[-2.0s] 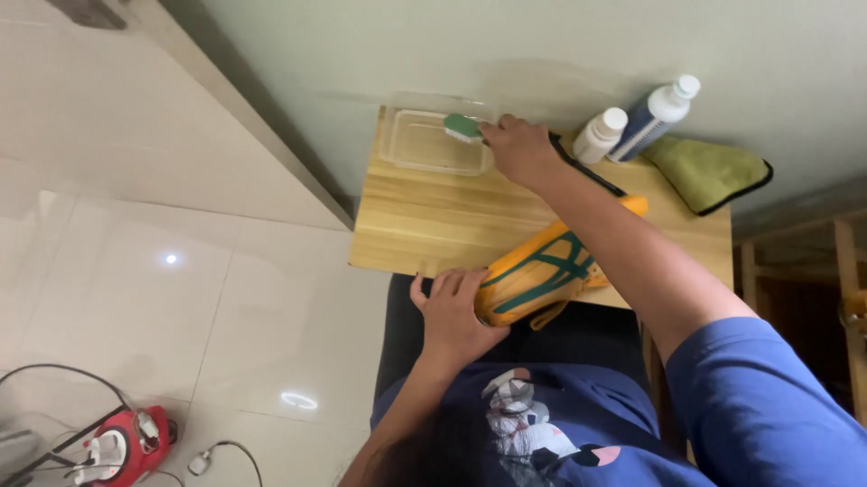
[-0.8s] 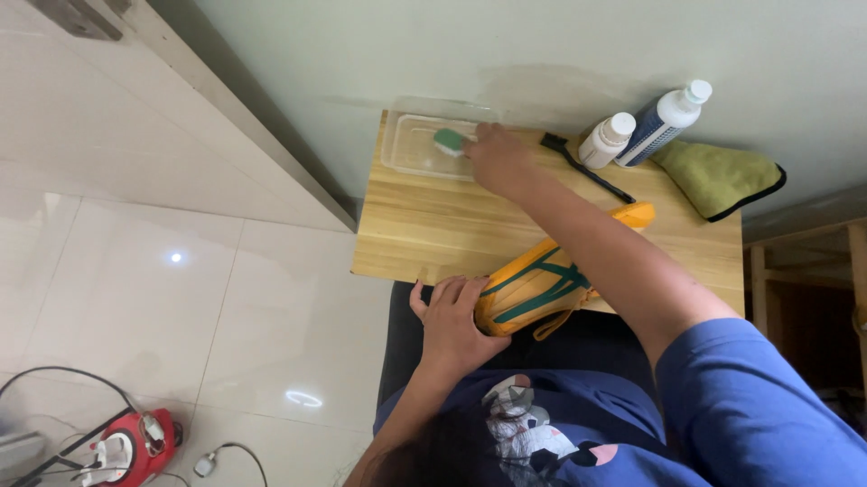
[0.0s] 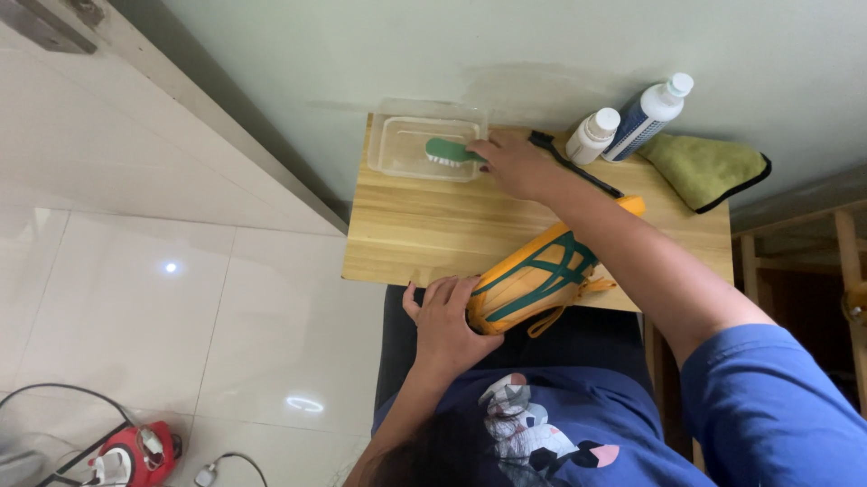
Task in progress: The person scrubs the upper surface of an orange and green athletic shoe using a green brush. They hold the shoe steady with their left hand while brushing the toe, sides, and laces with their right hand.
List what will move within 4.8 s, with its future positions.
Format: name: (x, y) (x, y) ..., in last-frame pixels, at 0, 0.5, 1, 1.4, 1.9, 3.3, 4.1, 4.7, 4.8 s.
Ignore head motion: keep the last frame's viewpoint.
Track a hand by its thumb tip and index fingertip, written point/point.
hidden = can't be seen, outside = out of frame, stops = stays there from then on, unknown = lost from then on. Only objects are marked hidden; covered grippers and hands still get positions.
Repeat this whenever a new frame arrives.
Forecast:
orange and green athletic shoe: (542, 275) (542, 274) (542, 273) (543, 272) (542, 273) (549, 264) (565, 273) (571, 280) (572, 280)
green brush with white bristles: (461, 153) (464, 158) (466, 154) (469, 150) (468, 150) (613, 227) (656, 228) (670, 238) (640, 249)
left hand: (510, 328)/(478, 281) (508, 327)/(478, 281) (508, 326)/(478, 280) (511, 327)/(480, 281) (512, 329)/(480, 281) (504, 328)/(477, 286) (524, 342)/(492, 288) (531, 343)/(500, 290) (531, 343)/(499, 289)
right hand: (488, 160)/(468, 145) (488, 164)/(474, 150) (490, 162)/(477, 146) (492, 161)/(475, 140) (490, 163)/(473, 138) (627, 255)/(624, 230) (670, 259)/(663, 236) (685, 269)/(677, 243) (653, 283)/(649, 256)

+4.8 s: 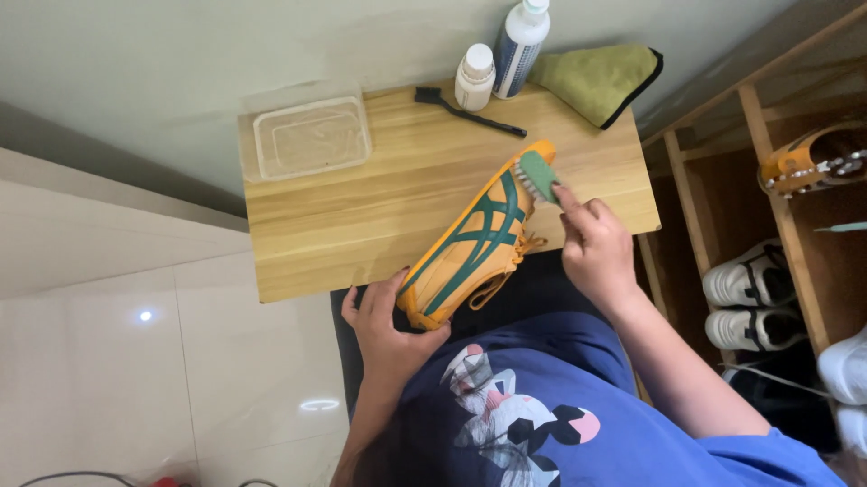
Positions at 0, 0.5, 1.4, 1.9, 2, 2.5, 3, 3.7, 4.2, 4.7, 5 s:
green brush with white bristles: (546, 187) (576, 169) (569, 176) (572, 177) (564, 177) (575, 176) (561, 191) (563, 197) (569, 184) (550, 205) (562, 199)
right hand: (566, 217)/(555, 192) (592, 199)/(582, 172) (588, 207)/(577, 181) (593, 205)/(582, 178) (585, 207)/(574, 182) (594, 206)/(585, 181) (581, 221)/(571, 199) (579, 223)/(570, 202) (586, 210)/(576, 190) (574, 227)/(562, 214) (584, 222)/(573, 204)

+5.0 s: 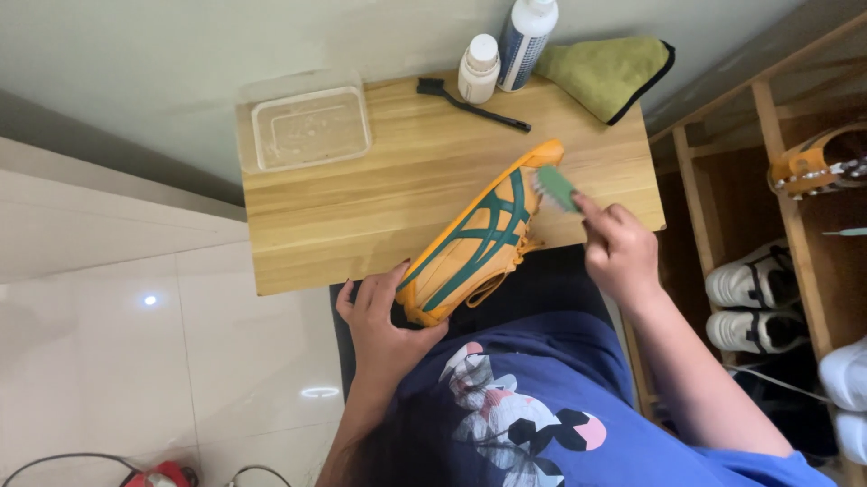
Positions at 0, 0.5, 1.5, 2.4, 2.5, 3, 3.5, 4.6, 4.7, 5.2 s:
green brush with white bristles: (565, 198) (539, 202) (585, 165) (580, 172) (566, 184) (572, 181) (550, 203) (554, 210) (564, 195) (553, 203)
right hand: (587, 221)/(576, 203) (561, 226)/(550, 209) (599, 189)/(591, 161) (593, 199)/(585, 176) (582, 208)/(577, 191) (595, 202)/(583, 186) (573, 224)/(563, 208) (569, 231)/(564, 212) (578, 215)/(572, 195) (566, 219)/(560, 202)

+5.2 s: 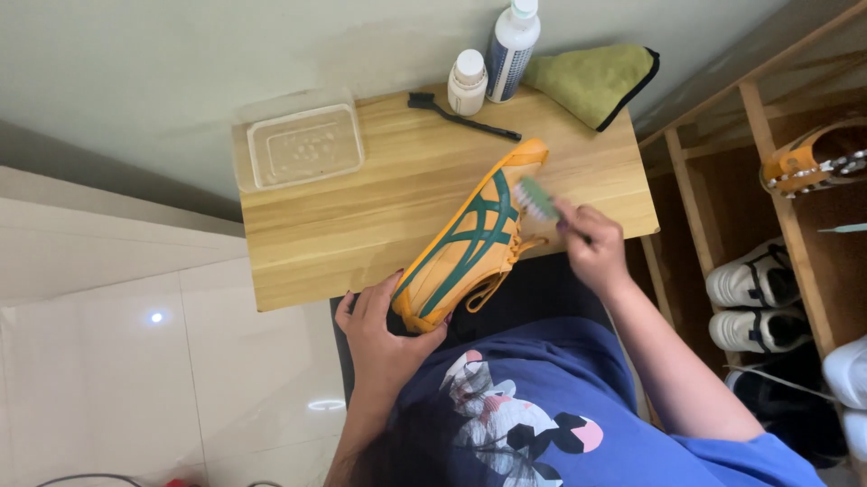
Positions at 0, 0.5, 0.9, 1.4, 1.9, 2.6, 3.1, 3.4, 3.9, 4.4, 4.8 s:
green brush with white bristles: (546, 207) (529, 227) (556, 190) (525, 225) (540, 213) (521, 209) (522, 214) (525, 229) (523, 241) (546, 216) (559, 189)
right hand: (560, 223)/(553, 207) (545, 244)/(539, 228) (575, 209)/(569, 194) (545, 245)/(537, 240) (558, 234)/(548, 217) (541, 233)/(531, 213) (548, 238)/(534, 218) (546, 250)/(536, 235) (557, 269)/(535, 250) (578, 238)/(560, 222) (574, 211)/(564, 193)

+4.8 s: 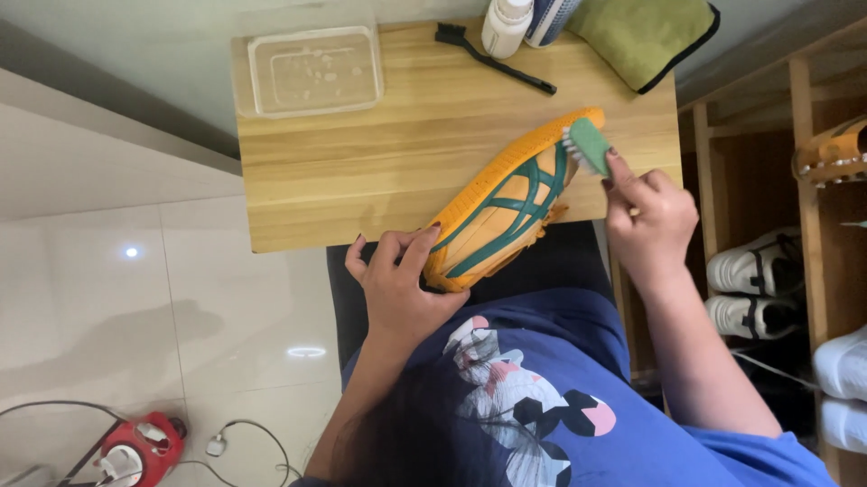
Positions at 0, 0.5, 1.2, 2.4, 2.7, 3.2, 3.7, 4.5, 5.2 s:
orange and green athletic shoe: (508, 204) (507, 202) (508, 197) (497, 193) (496, 193) (496, 192) (498, 193) (498, 190) (495, 187)
green brush with white bristles: (599, 156) (562, 182) (598, 150) (579, 148) (575, 148) (558, 170) (590, 144) (552, 173) (557, 178)
left hand: (468, 269)/(439, 232) (468, 270)/(433, 229) (466, 273)/(429, 224) (459, 280)/(419, 229) stops
right hand: (610, 182)/(604, 160) (576, 202)/(575, 185) (604, 175)/(608, 151) (587, 171)/(590, 149) (585, 171)/(587, 150) (563, 192)/(569, 170) (598, 170)/(601, 145) (559, 196)/(563, 175) (570, 196)/(567, 182)

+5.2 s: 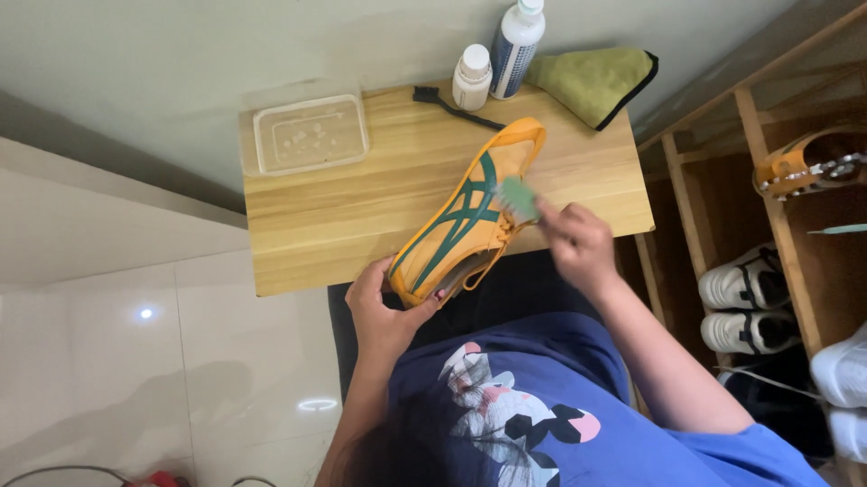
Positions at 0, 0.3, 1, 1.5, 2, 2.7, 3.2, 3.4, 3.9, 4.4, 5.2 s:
orange and green athletic shoe: (469, 218) (470, 218) (480, 230) (485, 231) (485, 230) (489, 233) (485, 234) (486, 232) (483, 232) (480, 232) (488, 227)
green brush with white bristles: (528, 207) (523, 219) (530, 216) (591, 197) (594, 167) (596, 168) (582, 179) (603, 167) (621, 162) (570, 186) (460, 241)
left hand: (440, 296)/(405, 257) (445, 300)/(405, 258) (451, 284)/(411, 252) (446, 287)/(413, 249) (447, 294)/(414, 251) (449, 293)/(419, 253) (444, 295)/(414, 251) (444, 297)/(413, 252) (445, 297)/(411, 251) (447, 293)/(409, 248) (461, 287)/(375, 246)
right hand: (543, 222)/(538, 210) (540, 235)/(535, 222) (544, 234)/(539, 220) (602, 217)/(599, 195) (604, 192)/(603, 170) (606, 189)/(604, 167) (593, 199)/(592, 182) (609, 187)/(611, 171) (638, 202)/(660, 141) (592, 230)/(601, 168) (511, 282)/(477, 256)

